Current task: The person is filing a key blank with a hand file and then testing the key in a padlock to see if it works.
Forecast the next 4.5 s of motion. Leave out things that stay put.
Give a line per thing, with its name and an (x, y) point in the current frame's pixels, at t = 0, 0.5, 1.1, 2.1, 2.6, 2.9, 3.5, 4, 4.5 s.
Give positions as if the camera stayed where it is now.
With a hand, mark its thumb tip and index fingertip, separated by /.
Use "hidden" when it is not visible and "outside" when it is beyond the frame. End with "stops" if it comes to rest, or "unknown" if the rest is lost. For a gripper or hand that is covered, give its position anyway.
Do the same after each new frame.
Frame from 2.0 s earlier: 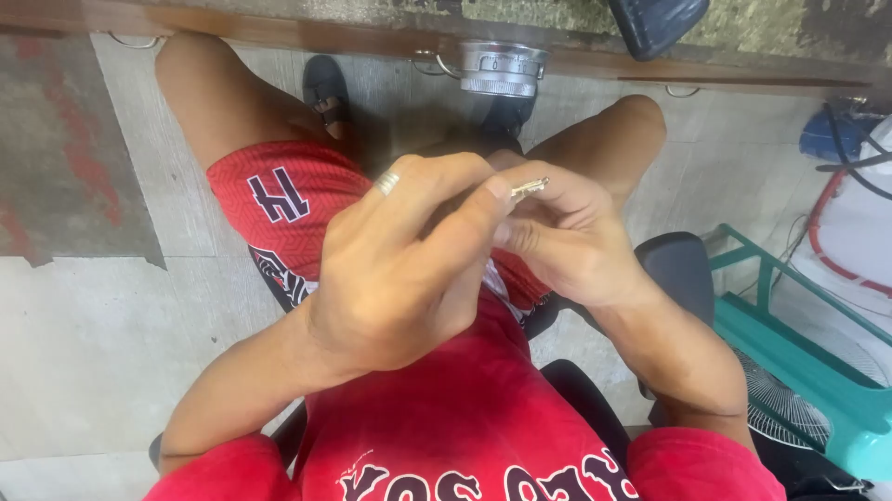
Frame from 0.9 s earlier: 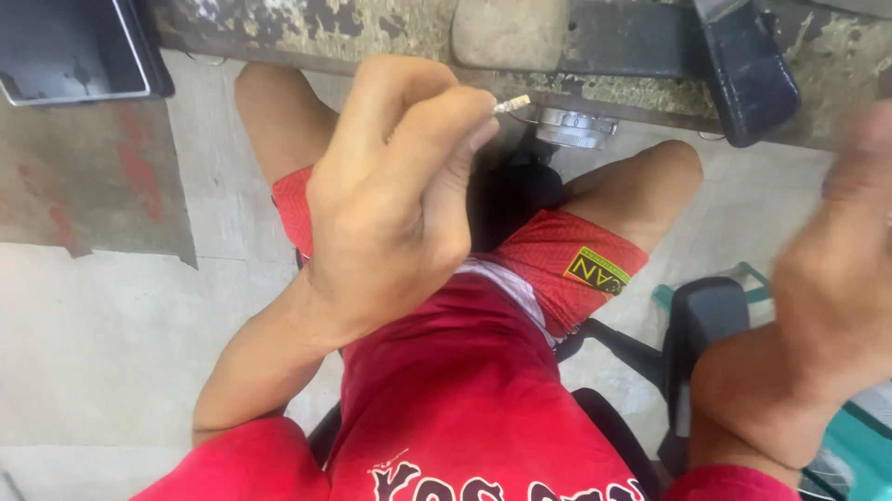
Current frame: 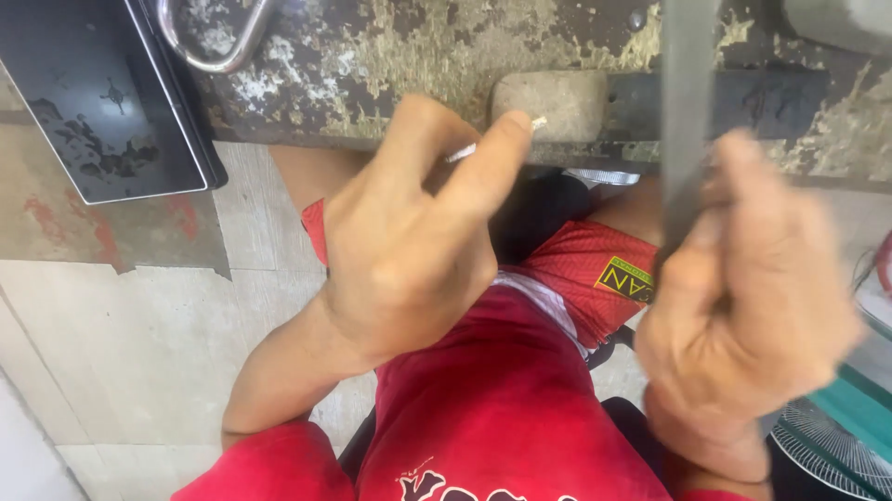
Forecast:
flat metal hand file: (686, 132) (602, 183) (580, 185) (586, 241) (546, 115) (573, 147) (566, 138) (569, 199) (557, 180)
left hand: (429, 158)/(518, 120) (479, 168)/(510, 136) (431, 139)/(506, 116) (462, 120)/(483, 163) (461, 124)/(476, 190) (474, 127)/(479, 198) (499, 121)/(484, 185) (477, 111)/(482, 171) (488, 108)/(487, 170)
right hand: (730, 203)/(748, 140) (598, 247)/(605, 208) (580, 260)/(606, 211) (596, 311)/(600, 291) (566, 201)/(570, 168) (577, 236)/(586, 212) (564, 217)/(572, 188) (588, 272)/(596, 261) (581, 252)/(587, 219)

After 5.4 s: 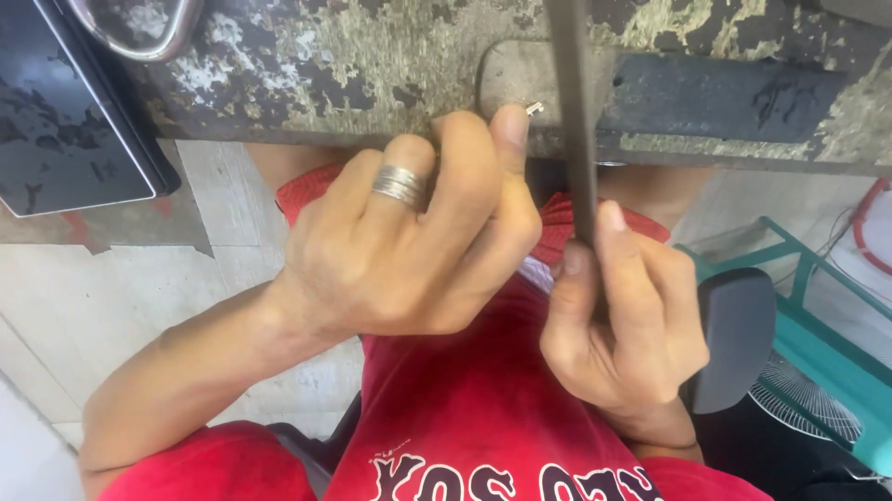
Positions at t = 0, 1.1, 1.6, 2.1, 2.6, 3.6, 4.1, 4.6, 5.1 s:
flat metal hand file: (578, 139) (554, 164) (572, 178) (569, 177) (562, 186) (556, 113) (571, 172) (571, 196) (653, 145)
left hand: (524, 115)/(490, 172) (445, 144)/(497, 105) (476, 138)/(500, 115) (489, 113)/(491, 119) (429, 110)/(491, 105) (474, 76)/(466, 179) (398, 142)/(472, 151) (474, 73)/(469, 171) (450, 116)/(477, 182)
right hand: (585, 245)/(612, 217) (573, 253)/(600, 227) (562, 249)/(606, 215) (551, 252)/(606, 211) (573, 275)/(590, 236) (578, 190)/(598, 142) (587, 262)/(608, 229) (584, 278)/(610, 254) (622, 216)/(671, 178)

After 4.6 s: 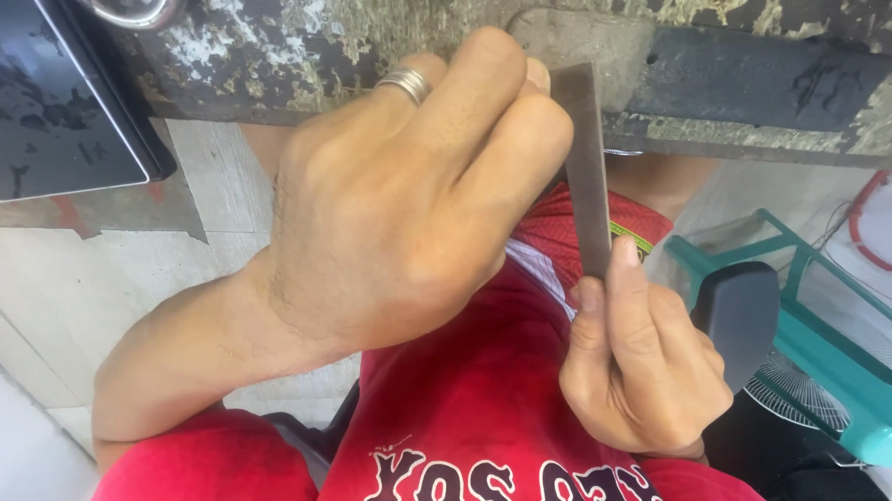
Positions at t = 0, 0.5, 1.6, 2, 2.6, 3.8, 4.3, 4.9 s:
flat metal hand file: (588, 188) (687, 137) (642, 116) (641, 110) (579, 149) (593, 168) (569, 97) (579, 148)
left hand: (503, 55)/(492, 162) (473, 102)/(500, 174) (537, 94)/(526, 127) (547, 95)/(519, 142) (530, 79)/(521, 116) (503, 95)/(503, 158) (459, 108)/(492, 176) (444, 116)/(492, 179)
right hand: (599, 273)/(628, 250) (647, 212)/(707, 173) (617, 207)/(671, 163) (619, 202)/(671, 158) (588, 240)/(626, 203) (602, 252)/(640, 216) (575, 185)/(624, 152) (580, 240)/(617, 212)

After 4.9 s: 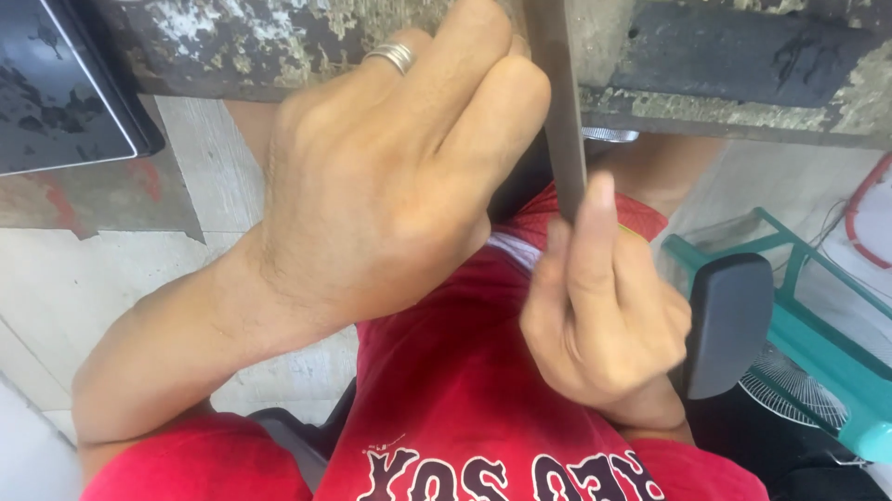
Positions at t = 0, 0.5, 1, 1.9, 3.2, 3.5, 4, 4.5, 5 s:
small brass key blank: hidden (541, 54) (539, 54) (535, 74) hidden hidden hidden hidden hidden
flat metal hand file: (563, 125) (637, 70) (631, 83) (583, 116) (561, 148) (532, 29) (545, 93) (544, 92) (543, 63)
left hand: (424, 79)/(472, 143) (528, 67)/(491, 128) (483, 77)/(507, 65) (451, 112)/(508, 74) outside/(466, 117) (440, 33)/(470, 122) (504, 16)/(484, 107) (523, 31)/(494, 110) (518, 22)/(482, 124)
right hand: (566, 218)/(600, 185) (613, 162)/(666, 114) (614, 170)/(666, 127) (583, 201)/(629, 164) (581, 235)/(608, 204) (557, 135)/(585, 70) (548, 202)/(595, 148) (555, 202)/(587, 144) (569, 159)/(608, 101)

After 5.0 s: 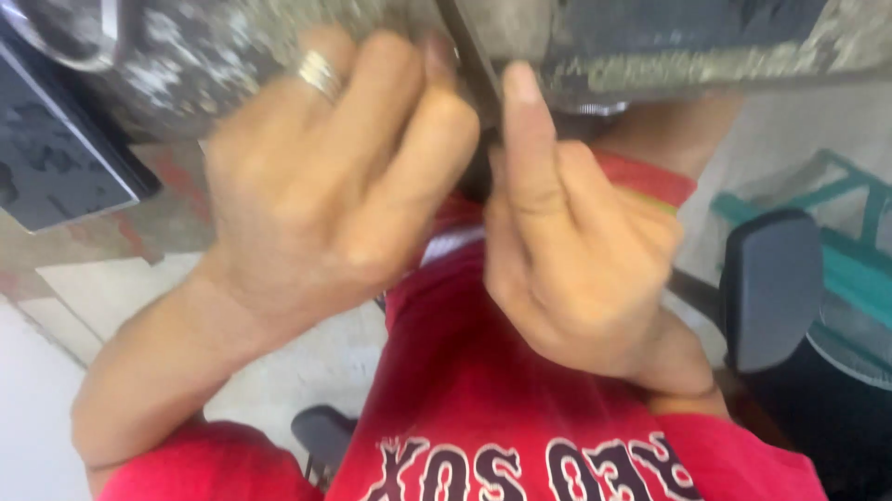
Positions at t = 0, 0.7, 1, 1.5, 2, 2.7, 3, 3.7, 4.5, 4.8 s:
flat metal hand file: (474, 63) (563, 55) (558, 67) (541, 80) (515, 120) (476, 37) (470, 29) (516, 116) (546, 56) (535, 76)
left hand: (416, 38)/(407, 140) (418, 73)/(425, 85) (353, 102)/(415, 44) (348, 85)/(417, 70) (340, 95)/(397, 104) (341, 37)/(390, 138) (326, 41)/(385, 132) (358, 55)/(402, 80) (413, 66)/(414, 94) (375, 83)/(416, 52)
right hand: (523, 150)/(540, 92) (555, 149)/(603, 90) (560, 170)/(604, 114) (558, 178)/(593, 118) (551, 228)/(563, 183) (512, 149)/(527, 92) (517, 135)/(520, 67) (556, 227)/(573, 186) (558, 137)/(588, 78) (551, 165)/(579, 110)

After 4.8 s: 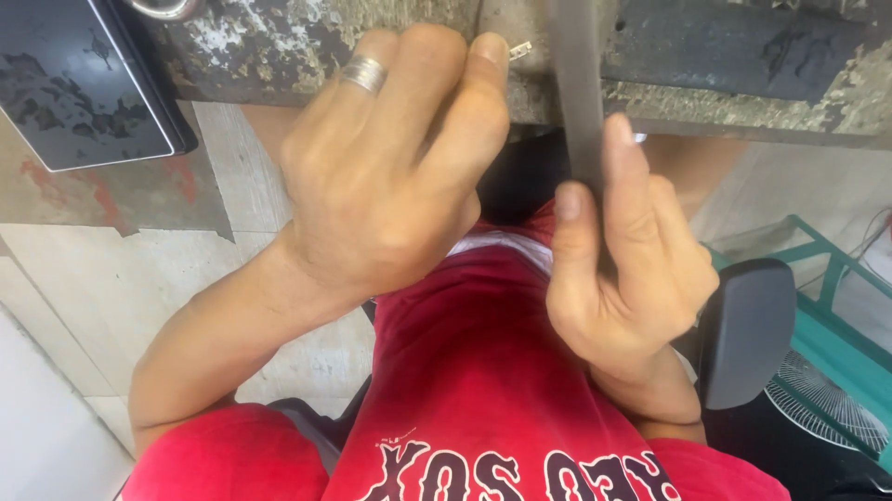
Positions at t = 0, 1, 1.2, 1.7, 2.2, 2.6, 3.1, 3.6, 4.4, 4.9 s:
small brass key blank: (519, 52) (520, 47) (518, 54) (516, 48) (504, 42) (501, 32) (483, 23) (515, 43) (526, 42) (522, 46)
flat metal hand file: (580, 97) (563, 85) (621, 95) (566, 108) (549, 130) (554, 156) (545, 126) (665, 112) (663, 74) (596, 117)
left hand: (454, 74)/(492, 53) (445, 51)/(478, 94) (417, 69)/(488, 57) (450, 103)/(483, 56) (430, 54)/(475, 50) (414, 48)/(463, 61) (406, 43)/(448, 122) (428, 78)/(480, 65) (497, 58)/(483, 95) (476, 72)/(487, 72)
right hand: (580, 182)/(618, 134) (575, 168)/(607, 114) (590, 162)/(657, 109) (572, 211)/(591, 155) (561, 236)/(574, 182) (563, 253)/(576, 209) (550, 213)/(557, 163) (642, 207)/(683, 127) (662, 173)/(672, 114) (601, 214)/(638, 175)

